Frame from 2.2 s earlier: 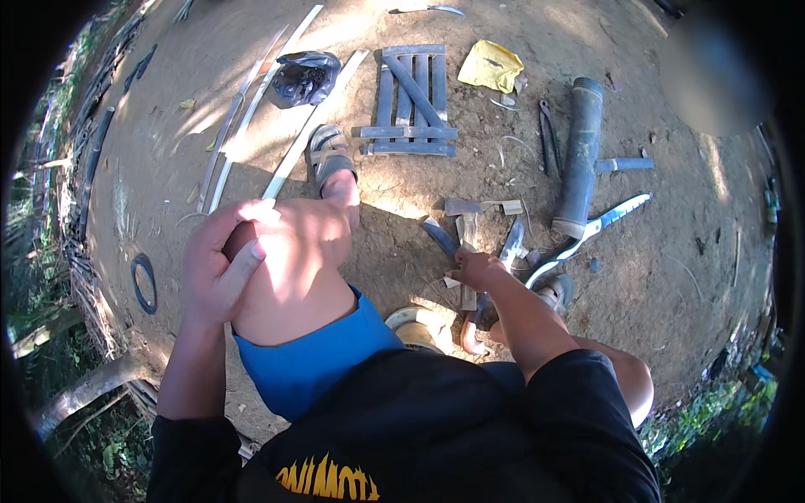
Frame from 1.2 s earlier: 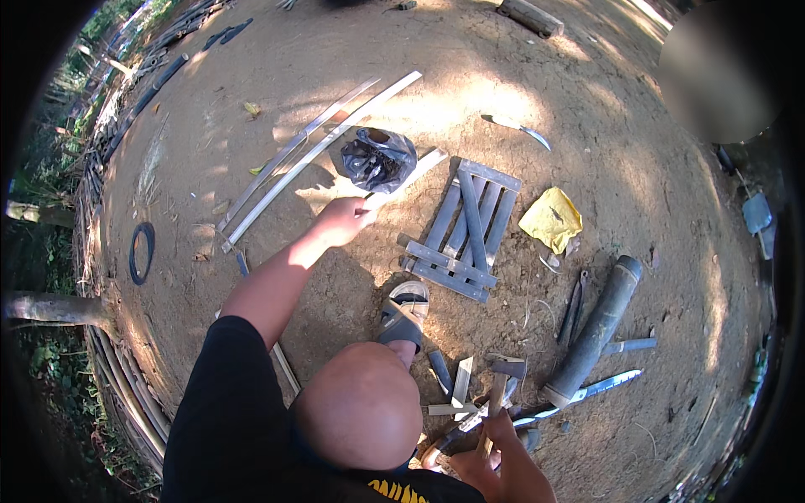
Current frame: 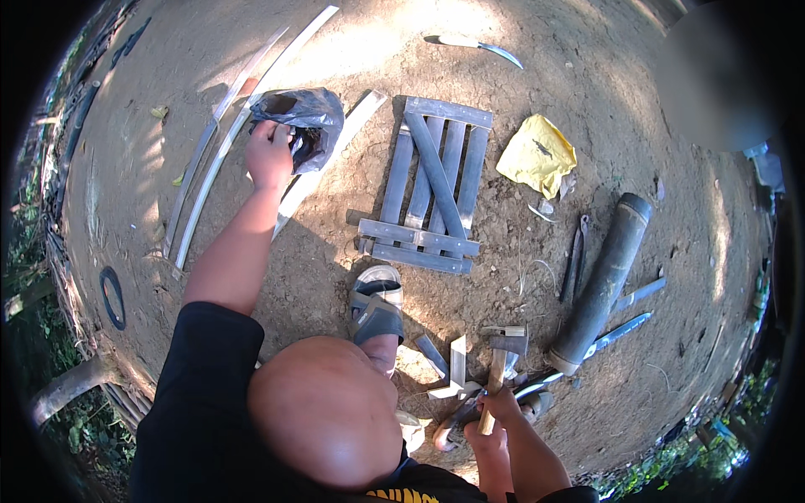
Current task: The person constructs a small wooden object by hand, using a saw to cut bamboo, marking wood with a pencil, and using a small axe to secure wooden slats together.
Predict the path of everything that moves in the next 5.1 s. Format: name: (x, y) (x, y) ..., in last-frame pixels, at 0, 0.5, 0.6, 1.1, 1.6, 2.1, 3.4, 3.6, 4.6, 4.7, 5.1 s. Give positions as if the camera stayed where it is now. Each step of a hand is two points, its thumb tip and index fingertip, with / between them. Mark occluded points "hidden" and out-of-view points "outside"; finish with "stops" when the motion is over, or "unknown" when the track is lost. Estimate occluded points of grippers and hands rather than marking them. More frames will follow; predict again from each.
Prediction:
small axe with wooden handle: (498, 368) (497, 401) (496, 404) (513, 390) (533, 367) (495, 363) stops
short dark bamboo piece: (431, 356) (431, 356) (431, 356) (431, 356) (431, 356) (436, 354) (492, 227) (484, 229) hidden hidden hidden
left hand: (285, 127)/(282, 121) (384, 263)/(388, 244) (390, 275)/(395, 244) (411, 281)/(426, 245) (411, 281)/(423, 244) (412, 274)/(425, 242) (395, 264)/(410, 231) (393, 264)/(408, 231) (392, 246)/(404, 229) (393, 245)/(404, 231) (394, 257)/(407, 231)
right hand: (478, 396)/(482, 392) (469, 405)/(472, 402) (469, 407)/(472, 404) (490, 401)/(501, 393) (505, 370)/(526, 356) (465, 379)/(477, 372) (498, 257)/(506, 241) (482, 248)/(489, 234) (469, 224)/(463, 228) stops

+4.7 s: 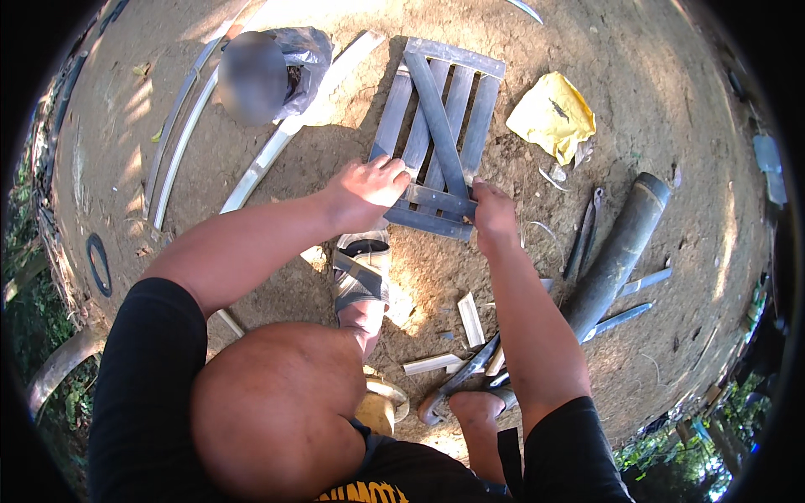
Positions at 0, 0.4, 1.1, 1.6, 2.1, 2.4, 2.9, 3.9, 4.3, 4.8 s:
small axe with wooden handle: (498, 358) (498, 358) (498, 358) (498, 358) (540, 329) (544, 328) (538, 312) (519, 313) (481, 355) (481, 355)
small metal nail: hidden hidden hidden hidden (432, 206) (472, 171) (464, 153) (452, 162) (445, 162) (436, 157)
left hand: (380, 197)/(395, 181) (380, 212)/(398, 181) (386, 215)/(404, 179) (392, 225)/(406, 183) (418, 210)/(430, 203) (464, 180)/(467, 171) (463, 155)/(460, 150) (451, 167)/(449, 158) (444, 166)/(444, 157) (434, 162)/(433, 158)
right hand: (475, 179)/(468, 182) (476, 179)/(470, 179) (476, 187)/(481, 185) (487, 227)/(496, 220) (511, 350)/(532, 335) (517, 349)/(538, 332) (518, 340)/(534, 322) (501, 338)/(522, 320) (463, 220)/(481, 196) (439, 193)/(450, 171)

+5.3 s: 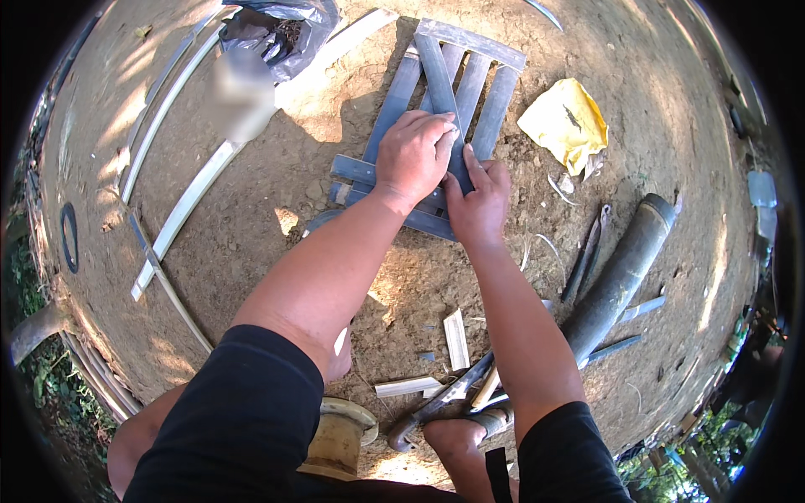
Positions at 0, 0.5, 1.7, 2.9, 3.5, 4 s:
small axe with wooden handle: (488, 385) (488, 385) (488, 385) (488, 385) (520, 318) (481, 185)
small metal nail: (455, 126) (459, 125) (480, 134) (478, 139) (465, 135) (453, 140)
left hand: (452, 131)/(453, 124) (457, 131)/(457, 128) (480, 138)/(477, 130) (477, 143)/(475, 134) (459, 141)/(458, 133) (448, 145)/(452, 139)
right hand: (449, 177)/(467, 150) (481, 187)/(477, 158) (478, 214)/(497, 187) (502, 335)/(533, 314) (486, 347)/(498, 333) (485, 241)/(502, 202)

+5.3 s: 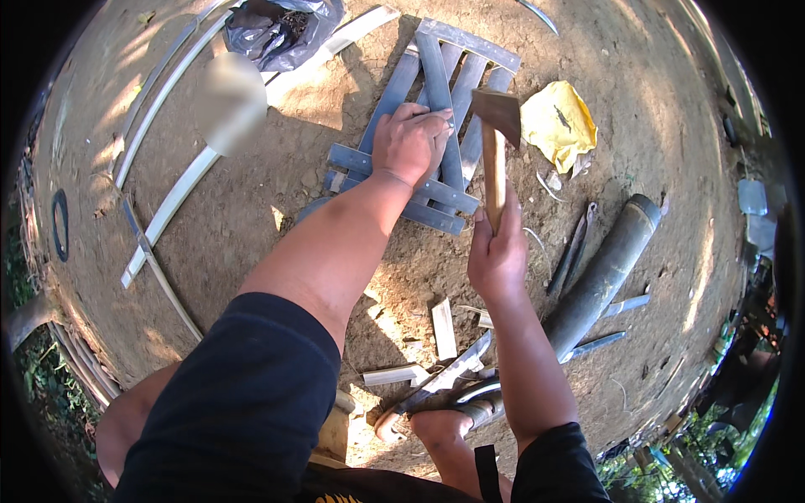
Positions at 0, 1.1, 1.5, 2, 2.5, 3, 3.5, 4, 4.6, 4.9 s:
small axe with wooden handle: (493, 153) (537, 222) (514, 224) (476, 158) (474, 163) (491, 163) (544, 152) (549, 220) (543, 231) (543, 231)
left hand: (447, 130)/(449, 123) (437, 133)/(452, 94) (454, 169)/(461, 86) (447, 164)/(450, 83) (443, 163)/(443, 86) unknown
right hand: (481, 219)/(503, 183) (511, 265)/(528, 244) (493, 270)/(512, 242) (482, 218)/(497, 184) (477, 218)/(493, 182) (482, 215)/(503, 184) (499, 198)/(526, 166) (530, 263)/(553, 243) (532, 224)/(562, 195) (516, 154)/(524, 136)

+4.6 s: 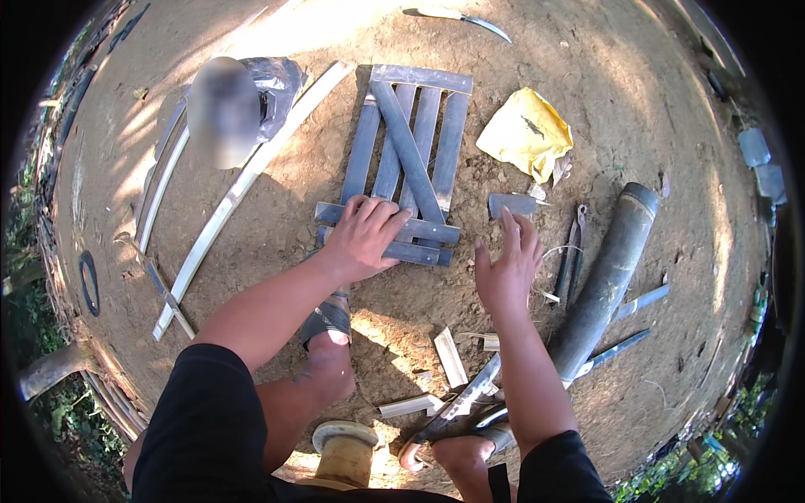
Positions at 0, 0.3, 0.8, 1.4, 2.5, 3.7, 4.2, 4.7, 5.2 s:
slatted bamboo panel with diagonal brace: (405, 162) (399, 163) (378, 161) (390, 163) stops
small metal nail: hidden hidden hidden (448, 246) (439, 215) hidden hidden hidden hidden
left hand: (393, 262)/(407, 213) (386, 256)/(400, 212) (367, 257)/(385, 212) (380, 259)/(392, 214) (403, 199)/(369, 138) unknown
right hand: (482, 245)/(505, 210) (457, 180)/(461, 161) (447, 161)/(445, 153) (444, 253)/(455, 238) (440, 218)/(440, 209) (430, 249)/(424, 218) (420, 239)/(421, 207) (417, 224)/(420, 209) (415, 238)/(415, 213)

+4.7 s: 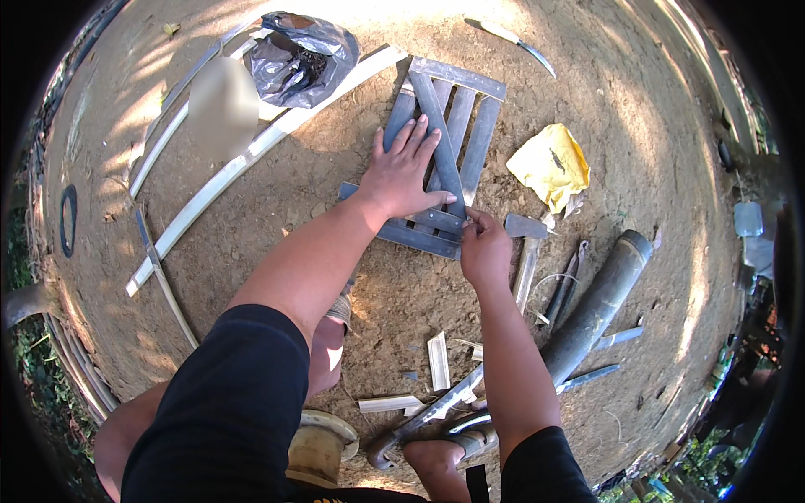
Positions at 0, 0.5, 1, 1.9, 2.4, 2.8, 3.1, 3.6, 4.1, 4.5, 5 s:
small axe with wooden handle: (527, 263) (527, 263) (527, 263) (527, 263) (527, 263) (527, 263) (527, 263) (536, 263) (476, 179) (474, 174) (479, 159)
small metal nail: hidden hidden (469, 201) (444, 151) (441, 152) hidden hidden hidden hidden hidden hidden
left hand: (449, 198)/(433, 130) (454, 194)/(433, 128) (459, 185)/(437, 124) (445, 178)/(437, 132) (440, 179)/(438, 134) (443, 180)/(433, 138) (446, 182)/(432, 139) (450, 186)/(437, 138) (442, 186)/(428, 135) stops
right hand: (469, 225)/(473, 212) (464, 238)/(468, 215) (466, 213)/(468, 197) (446, 153)/(448, 147) (445, 158)/(444, 152) (452, 169)/(458, 147) (503, 252)/(524, 232) (517, 309)/(539, 288) (467, 251)/(482, 225) (468, 242)/(484, 215) (467, 242)/(484, 206)

